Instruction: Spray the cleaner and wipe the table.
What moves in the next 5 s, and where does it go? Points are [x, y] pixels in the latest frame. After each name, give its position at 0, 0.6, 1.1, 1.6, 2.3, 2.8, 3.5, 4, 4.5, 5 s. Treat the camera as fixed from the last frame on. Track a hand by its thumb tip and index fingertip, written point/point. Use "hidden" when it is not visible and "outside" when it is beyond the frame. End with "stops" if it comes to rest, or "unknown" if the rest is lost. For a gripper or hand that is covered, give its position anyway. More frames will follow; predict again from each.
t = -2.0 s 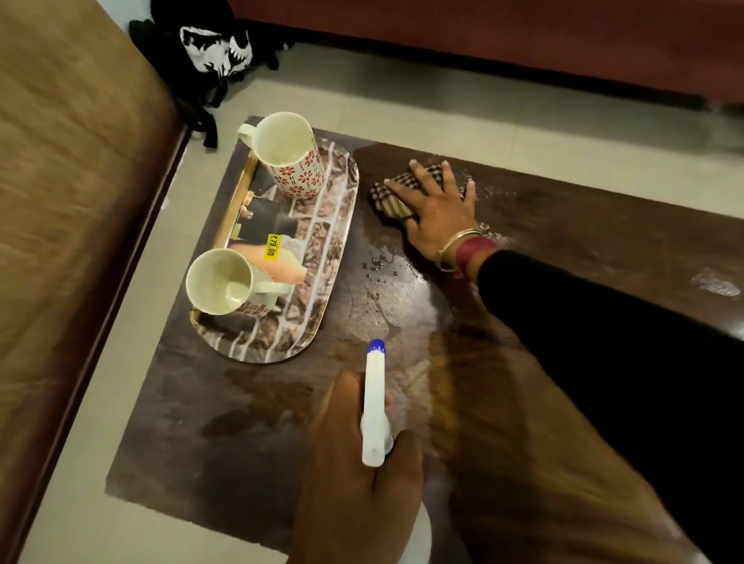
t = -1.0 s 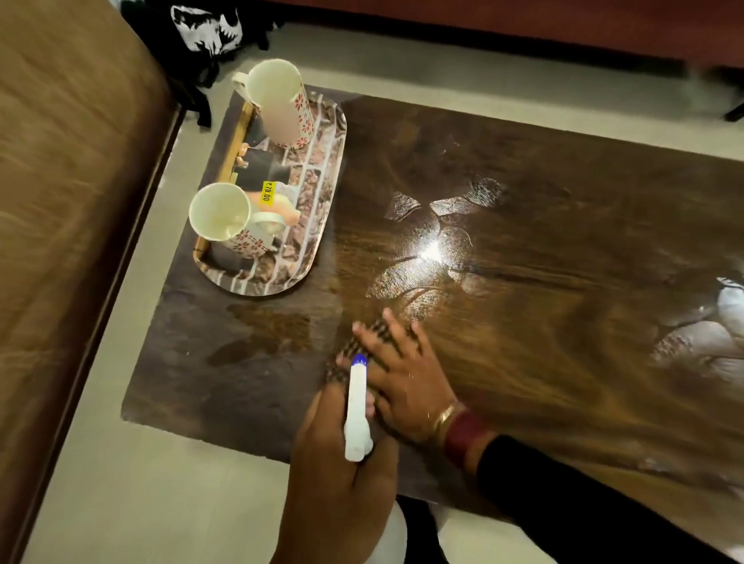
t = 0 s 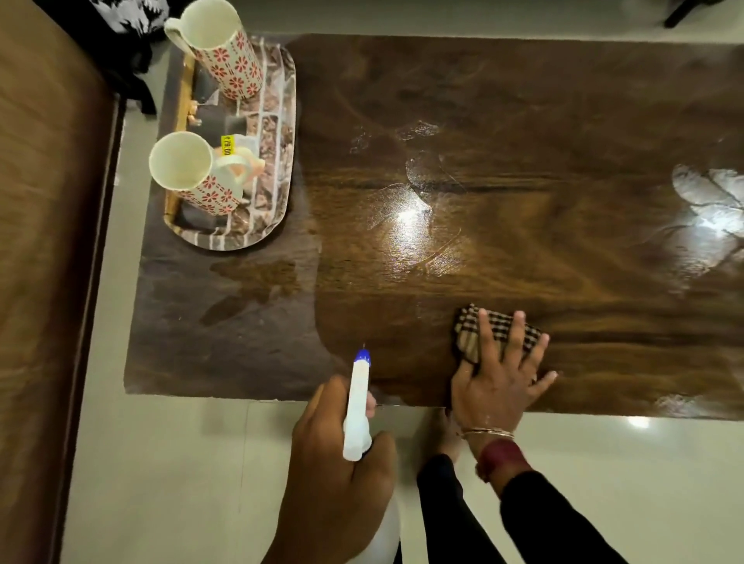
white spray bottle with blue nozzle: [360, 440] [220, 452] [154, 496] [118, 469] [85, 457] [124, 440] [182, 414] [296, 312] [287, 307] [287, 312]
checkered cloth: [494, 337] [336, 337] [220, 303] [269, 309] [171, 297] [251, 294] [334, 153] [408, 286] [382, 311] [379, 309]
left hand: [383, 428]/[377, 404] [254, 450]/[246, 416] [195, 485]/[178, 440] [143, 476]/[131, 447] [105, 439]/[117, 406] unknown
right hand: [463, 365]/[482, 312] [333, 376]/[320, 319] [207, 342]/[189, 286] [248, 348]/[240, 289] [171, 328]/[143, 289] [252, 325]/[224, 284] [325, 186]/[306, 144] [416, 323]/[397, 272] [357, 342]/[354, 296] [348, 356]/[356, 292]

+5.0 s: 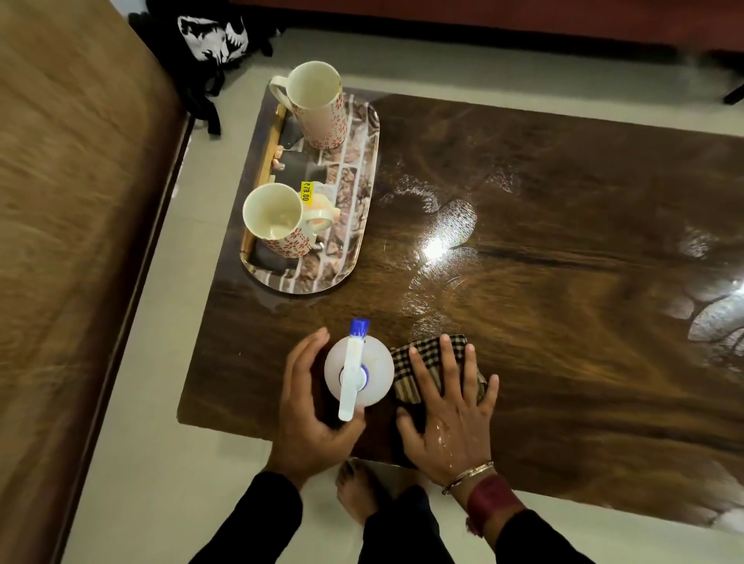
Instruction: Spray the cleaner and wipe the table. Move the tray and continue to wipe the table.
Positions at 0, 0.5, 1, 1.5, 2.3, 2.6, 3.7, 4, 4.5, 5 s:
white spray bottle with blue nozzle: [357, 372] [357, 372] [357, 372] [357, 372] [357, 372] [357, 372] [357, 372] [357, 372] [357, 372] [372, 365]
checkered cloth: [434, 369] [444, 383] [444, 383] [444, 383] [444, 383] [444, 383] [444, 383] [444, 383] [427, 370] [424, 362]
brick-patterned serving tray: [312, 194] [312, 194] [310, 193] [340, 197] [606, 245] [661, 270] [645, 289] [655, 290] stops
short red floral mug: [279, 220] [279, 220] [284, 221] [301, 216] [566, 214] [620, 240] [606, 254] [632, 253] stops
tall red floral mug: [319, 105] [319, 105] [319, 102] [380, 114] [726, 229] outside outside outside outside hidden
left hand: [356, 405]/[325, 336] [276, 330]/[277, 334] [301, 286]/[295, 294] [299, 280]/[288, 276] [496, 257]/[488, 238] [548, 277]/[558, 256] [549, 279]/[531, 259] [565, 330]/[550, 318] [439, 396]/[423, 436] [394, 347]/[377, 308]
right hand: [401, 416]/[416, 351] [412, 204]/[417, 179] [366, 118]/[364, 94] [421, 144]/[427, 154] [712, 292]/[714, 304] outside outside [713, 361]/[723, 376] [440, 398]/[440, 368] [429, 394]/[423, 340]

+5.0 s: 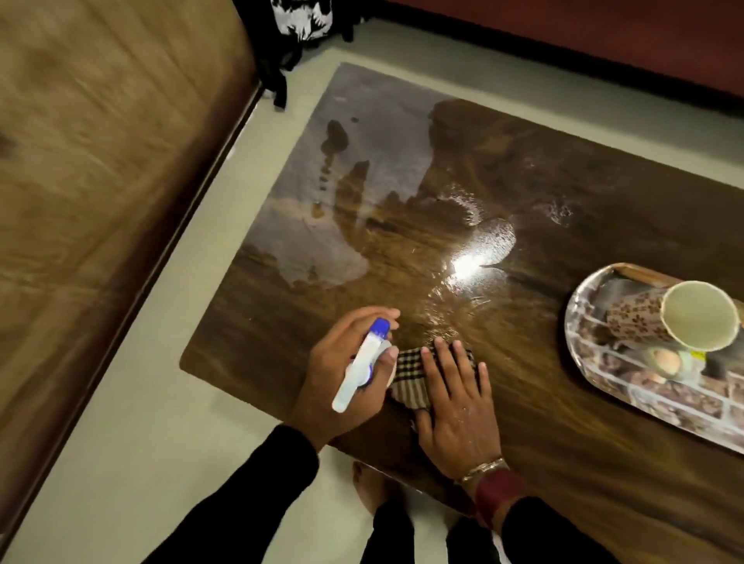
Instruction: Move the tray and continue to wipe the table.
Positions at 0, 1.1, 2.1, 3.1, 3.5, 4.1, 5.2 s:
white spray bottle with blue nozzle: [370, 363] [313, 394] [306, 386] [361, 327] [364, 312] [345, 283] [337, 304]
checkered cloth: [424, 374] [312, 188] [323, 156] [432, 128] [397, 140] [355, 82] [355, 140]
left hand: [396, 350]/[388, 308] [311, 327]/[299, 322] [296, 319]/[276, 311] [369, 253]/[355, 241] [372, 244]/[355, 233] [347, 218]/[333, 207] [339, 239]/[323, 230]
right hand: [421, 407]/[428, 352] [314, 209]/[304, 173] [337, 178]/[315, 142] [436, 152]/[436, 111] [407, 162]/[398, 122] [365, 100]/[356, 65] [364, 167]/[349, 129]

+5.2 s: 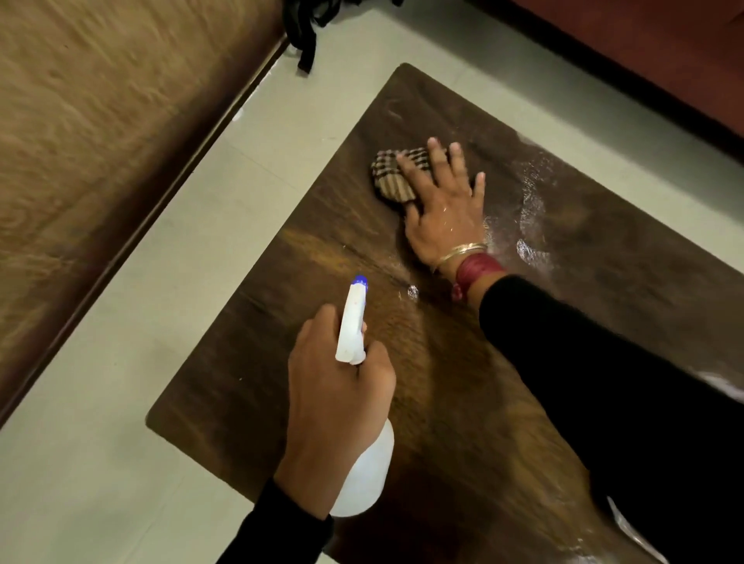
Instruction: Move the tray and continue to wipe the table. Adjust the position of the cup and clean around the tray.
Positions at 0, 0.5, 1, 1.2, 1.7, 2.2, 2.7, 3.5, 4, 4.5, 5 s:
white spray bottle with blue nozzle: [358, 413] [360, 394] [337, 396] [338, 409] [347, 418] [325, 403] stops
checkered cloth: [405, 174] [518, 220] [461, 412] [455, 418] [449, 431] [458, 451] stops
short red floral mug: [730, 484] [730, 484] [730, 484] [730, 484] [730, 484] [730, 484] [730, 484] [730, 484] [704, 489] [700, 490] [704, 478]
left hand: [377, 343]/[359, 328] [395, 347]/[379, 320] [360, 378]/[352, 351] [376, 400]/[344, 368] [383, 432]/[336, 381] outside/[372, 552] outside [706, 545]/outside outside/[724, 486] outside outside
right hand: [409, 210]/[400, 158] [499, 257]/[522, 207] [453, 454]/[465, 392] [436, 449]/[457, 394] [423, 455]/[454, 406] [483, 515]/[531, 478] outside outside outside outside outside

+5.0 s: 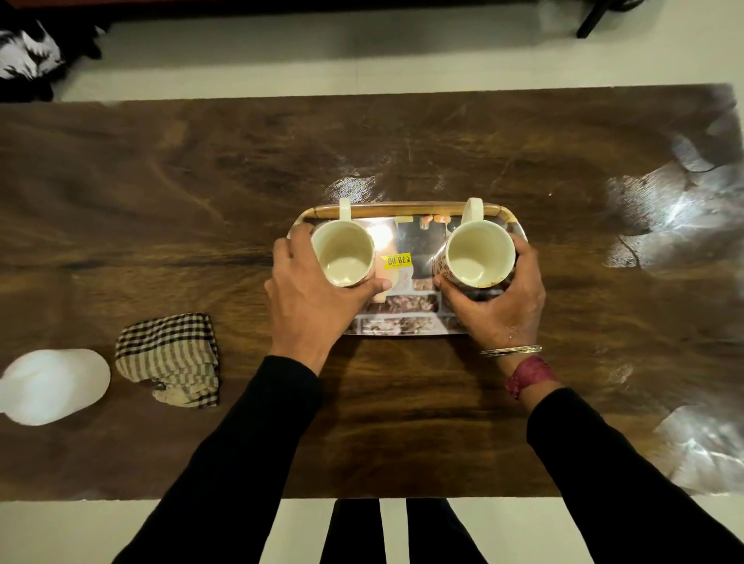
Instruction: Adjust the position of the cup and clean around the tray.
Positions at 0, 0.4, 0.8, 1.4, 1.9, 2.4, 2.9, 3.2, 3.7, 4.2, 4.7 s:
white spray bottle with blue nozzle: [44, 387] [44, 387] [44, 387] [44, 387] [44, 387] [44, 387] [44, 387] [44, 387] [44, 387] [48, 381] [104, 418]
checkered cloth: [170, 357] [170, 357] [170, 357] [170, 357] [170, 357] [170, 357] [170, 357] [170, 357] [160, 348] [167, 342] [197, 362]
brick-patterned serving tray: [406, 269] [406, 269] [392, 273] [350, 284] [349, 283] [350, 284] [363, 285] stops
short red floral mug: [344, 255] [343, 256] [329, 261] [284, 275] [280, 274] [279, 276] [268, 278] stops
tall red floral mug: [477, 257] [477, 257] [464, 259] [416, 272] [413, 273] [410, 274] [401, 275] stops
left hand: [393, 283]/[314, 228] [300, 315]/[275, 285] [286, 303]/[275, 291] [240, 315]/[225, 298] [239, 316]/[224, 299] [239, 317]/[223, 302] [185, 389]/[185, 405] [48, 431]/[0, 470] [27, 387]/outside [15, 367]/outside [90, 416]/[38, 400]
right hand: [437, 278]/[499, 235] [543, 268]/[552, 259] [505, 272]/[514, 257] [460, 283]/[471, 269] [460, 282]/[470, 270] [461, 283]/[471, 269] [361, 373]/[369, 372] [181, 418]/[192, 383] [141, 393]/[154, 325] [167, 374]/[150, 328] [208, 402]/[185, 343]

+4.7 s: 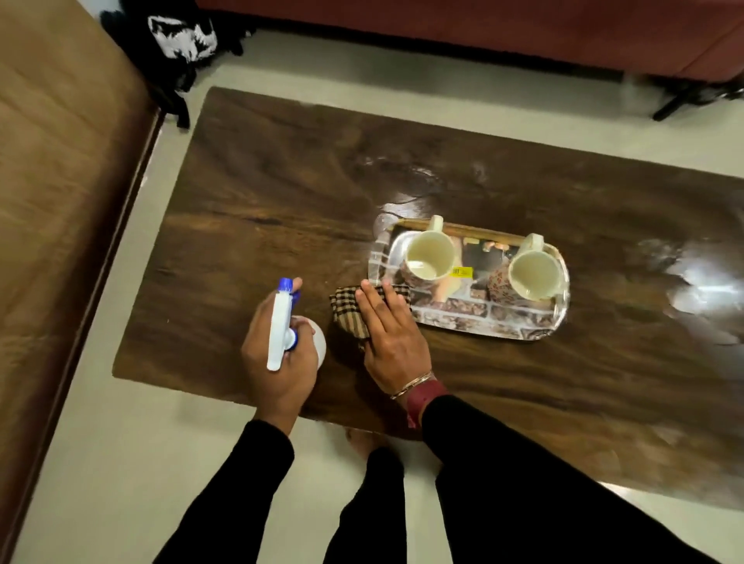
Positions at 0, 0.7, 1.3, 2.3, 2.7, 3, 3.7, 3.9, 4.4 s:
white spray bottle with blue nozzle: [292, 335] [631, 382] outside outside outside outside outside stops
checkered cloth: [360, 310] [684, 370] outside outside outside outside outside outside outside
left hand: [307, 326]/[277, 306] [659, 376]/[636, 342] outside outside outside outside outside outside outside
right hand: [371, 341]/[361, 293] [681, 403]/[667, 347] outside outside outside outside outside outside outside

